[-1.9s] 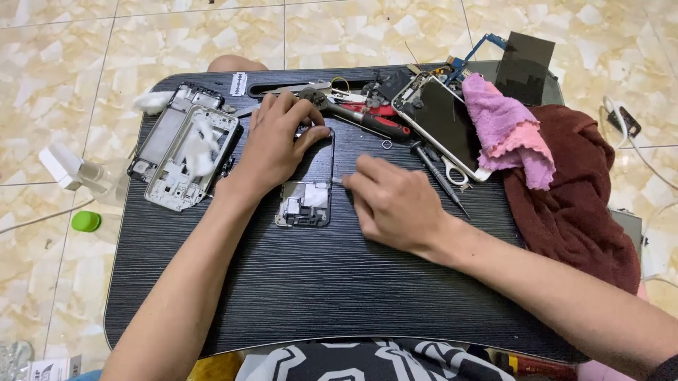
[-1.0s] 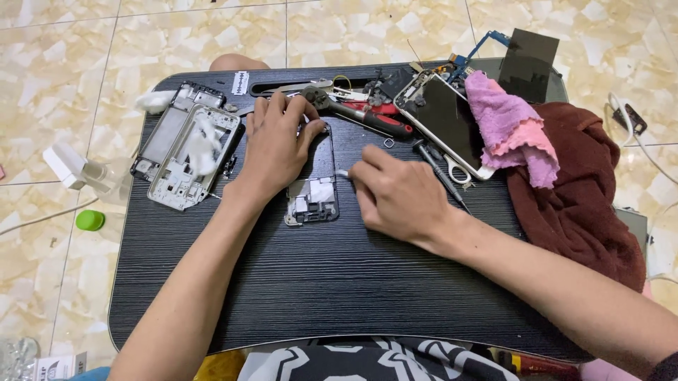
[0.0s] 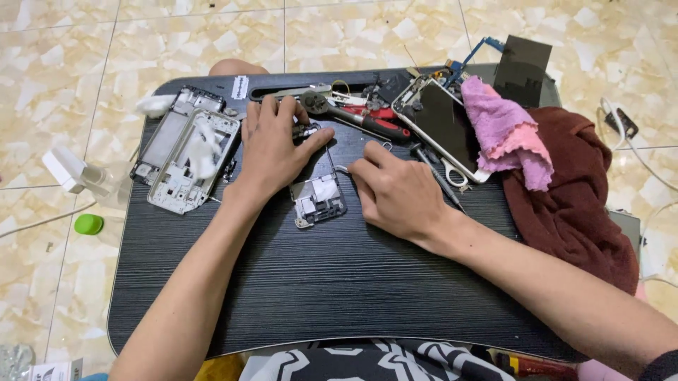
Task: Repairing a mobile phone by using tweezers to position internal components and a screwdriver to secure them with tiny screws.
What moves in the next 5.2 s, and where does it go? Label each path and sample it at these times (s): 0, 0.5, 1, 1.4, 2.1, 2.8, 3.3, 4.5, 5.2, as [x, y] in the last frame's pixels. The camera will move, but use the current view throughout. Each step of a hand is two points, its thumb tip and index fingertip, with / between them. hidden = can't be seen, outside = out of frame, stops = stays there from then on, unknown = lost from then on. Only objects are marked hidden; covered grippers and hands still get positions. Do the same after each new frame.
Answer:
black phone midframe with metal shields: [311, 175] [324, 169] [324, 165] [326, 167] [325, 167] [327, 166] [325, 166] [309, 173] [310, 177]
curved metal tweezers: [346, 170] [354, 153] [356, 155] [357, 158] [356, 157] [356, 153] [357, 154] [344, 177] [350, 160]
left hand: [331, 133]/[302, 124] [330, 149]/[326, 142] [332, 144]/[325, 141] [331, 144]/[321, 141] [329, 142]/[322, 138] [333, 142]/[323, 140] [333, 143]/[323, 141] [323, 120]/[314, 123] [328, 126]/[316, 128]
right hand: [358, 172]/[361, 182] [368, 151]/[370, 163] [367, 157]/[368, 163] [369, 156]/[370, 165] [366, 155]/[367, 164] [367, 148]/[368, 157] [369, 154]/[370, 159] [355, 174]/[354, 177] [360, 156]/[359, 156]

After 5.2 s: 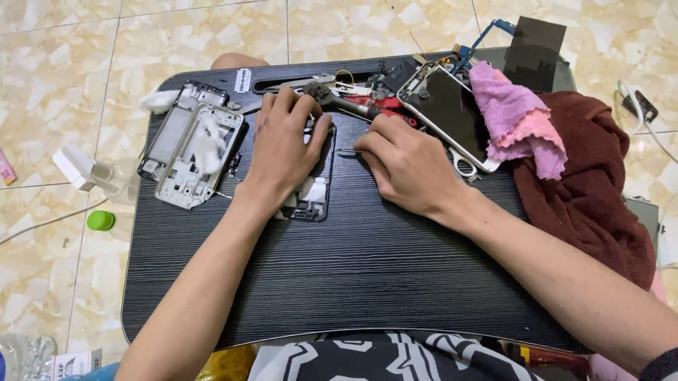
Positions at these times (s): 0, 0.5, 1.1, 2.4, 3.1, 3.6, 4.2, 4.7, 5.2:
curved metal tweezers: [351, 151] [355, 140] [355, 134] [348, 145] [349, 152] stops
left hand: [328, 117]/[316, 119] [307, 127]/[329, 109] [327, 131]/[335, 110] [329, 125]/[329, 116] stops
right hand: [361, 147]/[360, 147] [368, 141]/[363, 138] [369, 139]/[360, 132] [356, 141]/[360, 146] [356, 147]/[363, 159] stops

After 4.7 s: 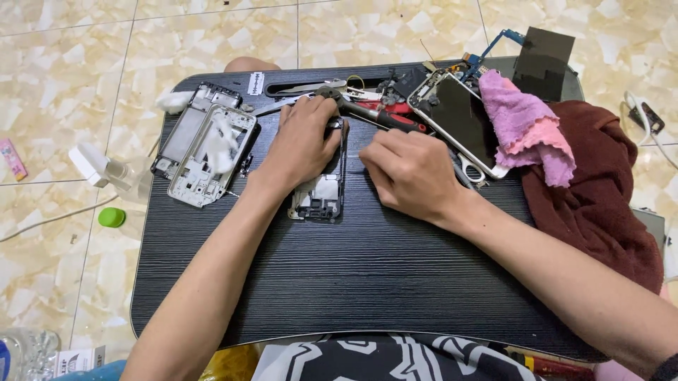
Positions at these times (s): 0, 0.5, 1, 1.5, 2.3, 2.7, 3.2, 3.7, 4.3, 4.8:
curved metal tweezers: [358, 157] [358, 155] [359, 154] [357, 161] [358, 158] [359, 148] [358, 142] stops
right hand: [364, 151]/[370, 164] [364, 149]/[370, 163] [367, 148]/[373, 163] [365, 153]/[374, 168] [367, 151]/[370, 165] [369, 143]/[374, 157] [369, 135]/[372, 146] stops

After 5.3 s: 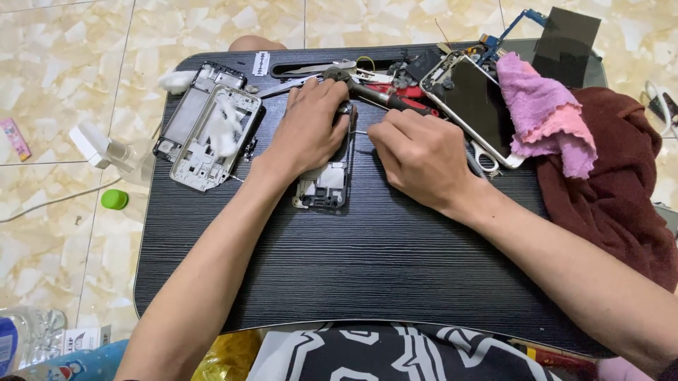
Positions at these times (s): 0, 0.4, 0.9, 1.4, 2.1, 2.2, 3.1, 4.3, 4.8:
black phone midframe with metal shields: [326, 157] [330, 145] [346, 117] [357, 124] [354, 131] [354, 131] [340, 137] [323, 143] [319, 153]
curved metal tweezers: [364, 132] [375, 116] [392, 133] [400, 108] [401, 130] [400, 130] [372, 149] [354, 155] [332, 146]
left hand: [346, 114]/[347, 106] [337, 81]/[325, 94] [314, 80]/[321, 75] [343, 138]/[337, 150] [335, 105]/[350, 117] [338, 111]/[351, 117] [347, 97]/[351, 82] [345, 87]/[359, 67] [312, 59]/[321, 104]
right hand: [374, 128]/[377, 139] [387, 122]/[385, 119] [382, 132]/[381, 115] [396, 108]/[387, 90] [384, 105]/[384, 79] [381, 105]/[380, 82] [360, 140]/[361, 119] [359, 162]/[340, 128] [353, 152]/[333, 134]

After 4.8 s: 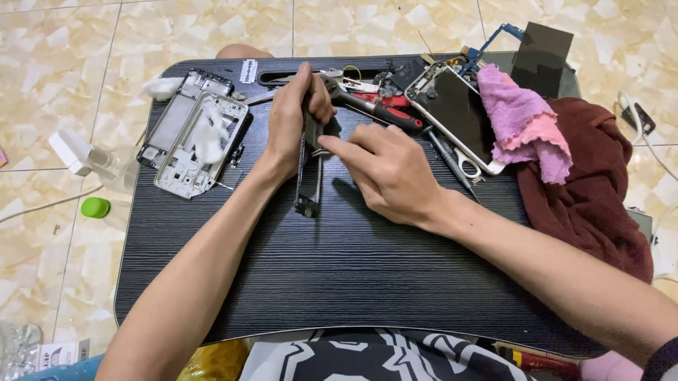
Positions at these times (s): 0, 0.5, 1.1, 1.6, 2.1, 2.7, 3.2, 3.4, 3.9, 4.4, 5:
left hand: [302, 67]/[312, 111] [285, 60]/[297, 114] [295, 59]/[308, 113] [304, 60]/[313, 115] [303, 58]/[315, 115] [301, 59]/[311, 114] stops
right hand: [344, 158]/[324, 141] [347, 157]/[320, 148] [346, 150]/[331, 141] [343, 151]/[328, 144] [347, 155]/[330, 151] [350, 161]/[327, 155] [349, 158]/[326, 153] [350, 160]/[327, 154] [348, 151]/[329, 148] [349, 157]/[324, 151] [345, 152]/[324, 145]

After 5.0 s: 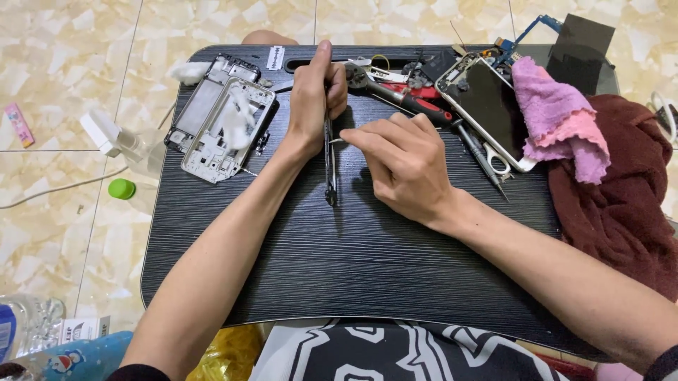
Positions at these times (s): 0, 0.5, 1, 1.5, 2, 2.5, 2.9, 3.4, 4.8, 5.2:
curved metal tweezers: [340, 140] [339, 147] [337, 148] [335, 143] [334, 160] [335, 141] [336, 154] [335, 154] [334, 150] [335, 148]
right hand: [363, 142]/[344, 134] [366, 147]/[343, 141] [365, 149]/[341, 143] [366, 145]/[339, 138] [354, 154]/[334, 154] [365, 145]/[339, 136] [368, 155]/[340, 147] stops

